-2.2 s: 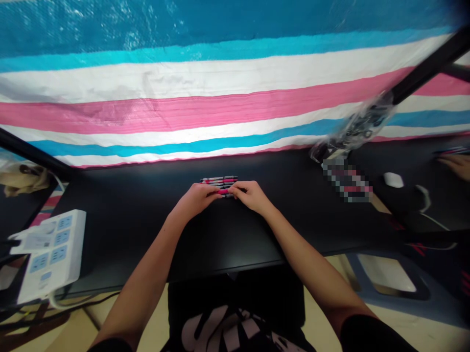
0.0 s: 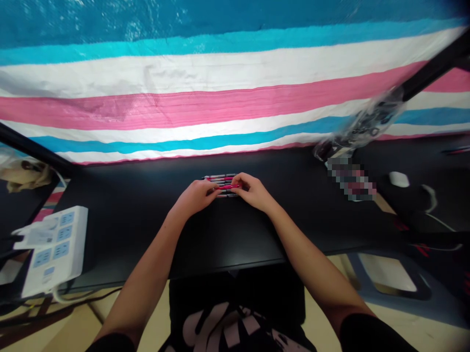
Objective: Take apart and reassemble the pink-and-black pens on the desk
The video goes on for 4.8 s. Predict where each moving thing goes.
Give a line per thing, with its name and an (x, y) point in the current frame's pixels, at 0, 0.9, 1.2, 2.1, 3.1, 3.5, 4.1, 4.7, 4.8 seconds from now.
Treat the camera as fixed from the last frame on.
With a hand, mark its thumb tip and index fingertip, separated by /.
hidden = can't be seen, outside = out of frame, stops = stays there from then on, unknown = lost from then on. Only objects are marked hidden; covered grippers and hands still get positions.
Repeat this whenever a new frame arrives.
pink pen: (227, 187) (241, 178) stops
left hand: (219, 192)/(220, 194) (217, 189)/(214, 191) (217, 188)/(214, 190) (216, 188)/(213, 190) (215, 186)/(212, 190) (215, 185)/(211, 191) (215, 187)/(213, 188) stops
right hand: (231, 189)/(233, 187) (248, 167)/(245, 173) (247, 167)/(244, 172) (241, 173)/(244, 172) stops

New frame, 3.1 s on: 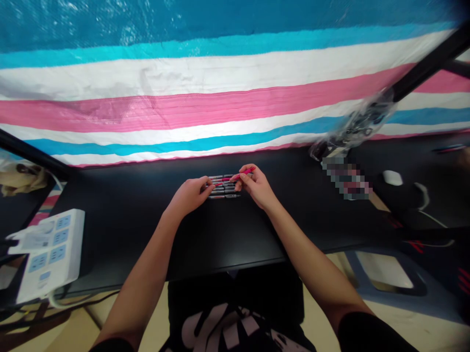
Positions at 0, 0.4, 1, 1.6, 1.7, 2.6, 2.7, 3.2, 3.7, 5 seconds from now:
right hand: (239, 173)/(242, 172) (239, 173)/(243, 172) (239, 173)/(243, 172) (239, 173)/(242, 173) (239, 173)/(242, 173) (240, 173)/(242, 172) (239, 173)/(242, 173) (239, 173)/(242, 173) (233, 179)/(235, 177) (235, 178)/(233, 176)

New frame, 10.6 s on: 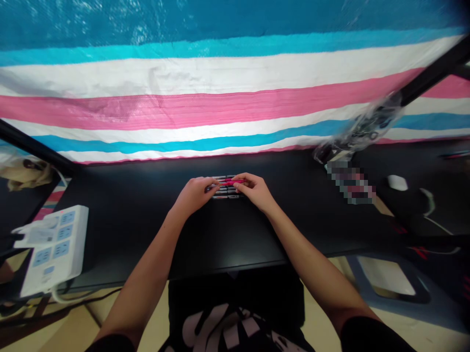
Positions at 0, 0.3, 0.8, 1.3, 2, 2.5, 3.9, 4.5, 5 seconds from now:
pink pen: (227, 183) (225, 186) (225, 188) (224, 189) (225, 189) (224, 189) (221, 185) (216, 182) (204, 176)
left hand: (217, 188)/(219, 187) (221, 190)/(223, 190) (221, 192)/(223, 192) (219, 192)/(223, 192) (220, 192)/(222, 193) (220, 192)/(222, 191) (220, 185)/(219, 183) (195, 161)/(198, 180) (179, 158)/(187, 172)
right hand: (232, 184)/(232, 181) (230, 188)/(228, 184) (229, 188)/(230, 189) (231, 186)/(234, 189) (234, 182)/(240, 194) (234, 182)/(241, 196) (233, 183)/(235, 191) (227, 191)/(230, 191) (231, 195)/(234, 194)

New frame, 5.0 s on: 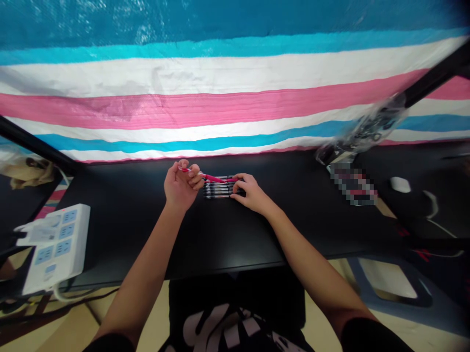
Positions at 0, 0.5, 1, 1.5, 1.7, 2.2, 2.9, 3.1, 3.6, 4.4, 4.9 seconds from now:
pink pen: (206, 176) (203, 178) (204, 176) (213, 181) (216, 182) (216, 182) (217, 180) (218, 180) stops
left hand: (181, 158)/(189, 172) (179, 158)/(183, 173) (179, 158)/(182, 170) (188, 164)/(191, 177) (194, 166)/(199, 178) (195, 166)/(199, 178) (198, 166)/(200, 177) (198, 165)/(201, 176) (199, 166)/(201, 177) (200, 166)/(202, 175) (199, 164)/(206, 173)
right hand: (232, 195)/(235, 194) (232, 192)/(234, 193) (235, 187)/(236, 189) (233, 185)/(231, 191) (229, 189)/(229, 196) (229, 186)/(227, 195) (230, 186)/(227, 187) (231, 184)/(227, 186) (232, 185)/(229, 183) stops

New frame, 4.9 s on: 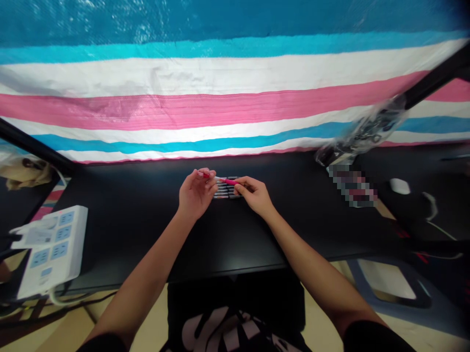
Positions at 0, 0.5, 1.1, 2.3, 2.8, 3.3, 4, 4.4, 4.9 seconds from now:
pink pen: (220, 180) (221, 179) (221, 179) (227, 182) (224, 190) (223, 197) (223, 202) (224, 199) (222, 203)
left hand: (199, 166)/(205, 174) (199, 165)/(205, 174) (201, 167)/(204, 175) (217, 178)/(220, 178) (210, 195)/(211, 192) (207, 199)/(211, 197) (207, 200)/(207, 200) (207, 198)/(208, 199) (214, 200)/(216, 178)
right hand: (234, 185)/(231, 185) (234, 184)/(232, 183) (234, 184)/(232, 184) (244, 178)/(243, 192) (234, 193)/(235, 191) (238, 198)/(239, 198) (238, 207)/(240, 203) (238, 202)/(241, 200) (237, 207)/(242, 202)

